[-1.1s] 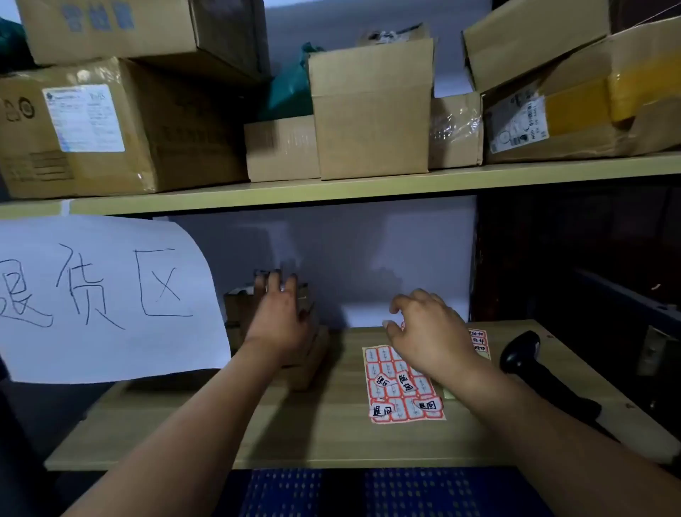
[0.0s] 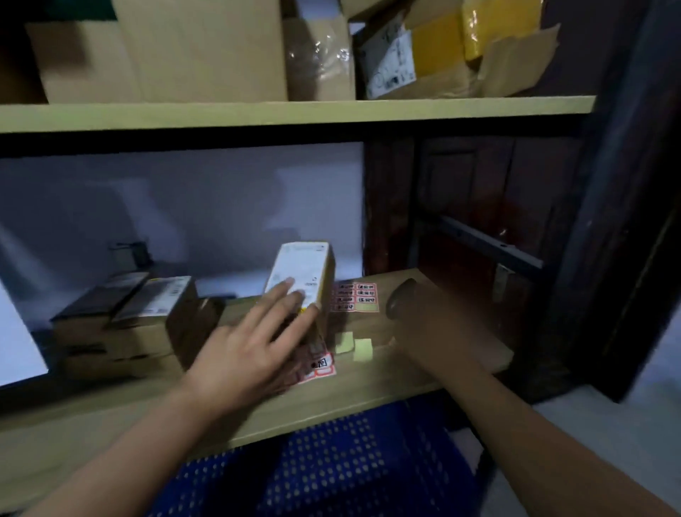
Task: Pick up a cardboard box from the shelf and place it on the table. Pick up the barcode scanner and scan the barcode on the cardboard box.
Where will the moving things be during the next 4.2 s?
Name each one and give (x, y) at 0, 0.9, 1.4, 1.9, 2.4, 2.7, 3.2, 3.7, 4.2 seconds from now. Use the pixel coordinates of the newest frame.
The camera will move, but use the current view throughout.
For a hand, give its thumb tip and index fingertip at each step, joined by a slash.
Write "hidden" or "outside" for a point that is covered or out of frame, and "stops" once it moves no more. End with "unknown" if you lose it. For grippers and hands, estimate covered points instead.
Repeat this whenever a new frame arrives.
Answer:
small cardboard box with white shipping label: (301, 286) (347, 311) (310, 337) (266, 289) (257, 304) (256, 300) (249, 303) (268, 317) (234, 338)
black handheld barcode scanner: (410, 304) (440, 275) (365, 319) (319, 321) (305, 312) (285, 311) (290, 313) (382, 293) (416, 307)
left hand: (306, 340)/(306, 300) (328, 362)/(338, 323) (264, 355)/(262, 329) (291, 361)/(285, 317) (256, 360)/(270, 339) (256, 357)/(270, 336) (245, 359)/(265, 338) (256, 377)/(279, 349) (230, 402)/(246, 365)
right hand: (398, 325)/(419, 295) (408, 275)/(415, 278) (339, 314)/(326, 319) (299, 305)/(293, 299) (309, 283)/(308, 308) (289, 284)/(295, 309) (290, 289)/(299, 303) (373, 309)/(391, 284) (398, 319)/(426, 294)

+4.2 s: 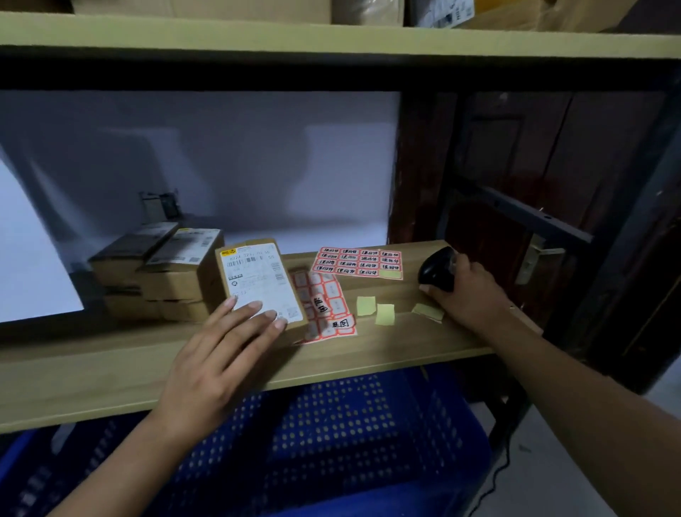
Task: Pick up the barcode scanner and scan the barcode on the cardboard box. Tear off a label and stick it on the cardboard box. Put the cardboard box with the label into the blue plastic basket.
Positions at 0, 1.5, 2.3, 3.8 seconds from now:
small cardboard box with white shipping label: (260, 290) (272, 284) (259, 286) (299, 438)
black handheld barcode scanner: (445, 275) (441, 289) (441, 289) hidden
red-bordered handwritten sticker label: (342, 324) (287, 300) (267, 302) hidden
left hand: (253, 351)/(271, 316) (268, 334)/(279, 315) (248, 338)/(246, 305) (283, 436)/(289, 424)
right hand: (422, 288)/(454, 265) (277, 302)/(305, 288) (276, 305)/(295, 274) (295, 425)/(291, 422)

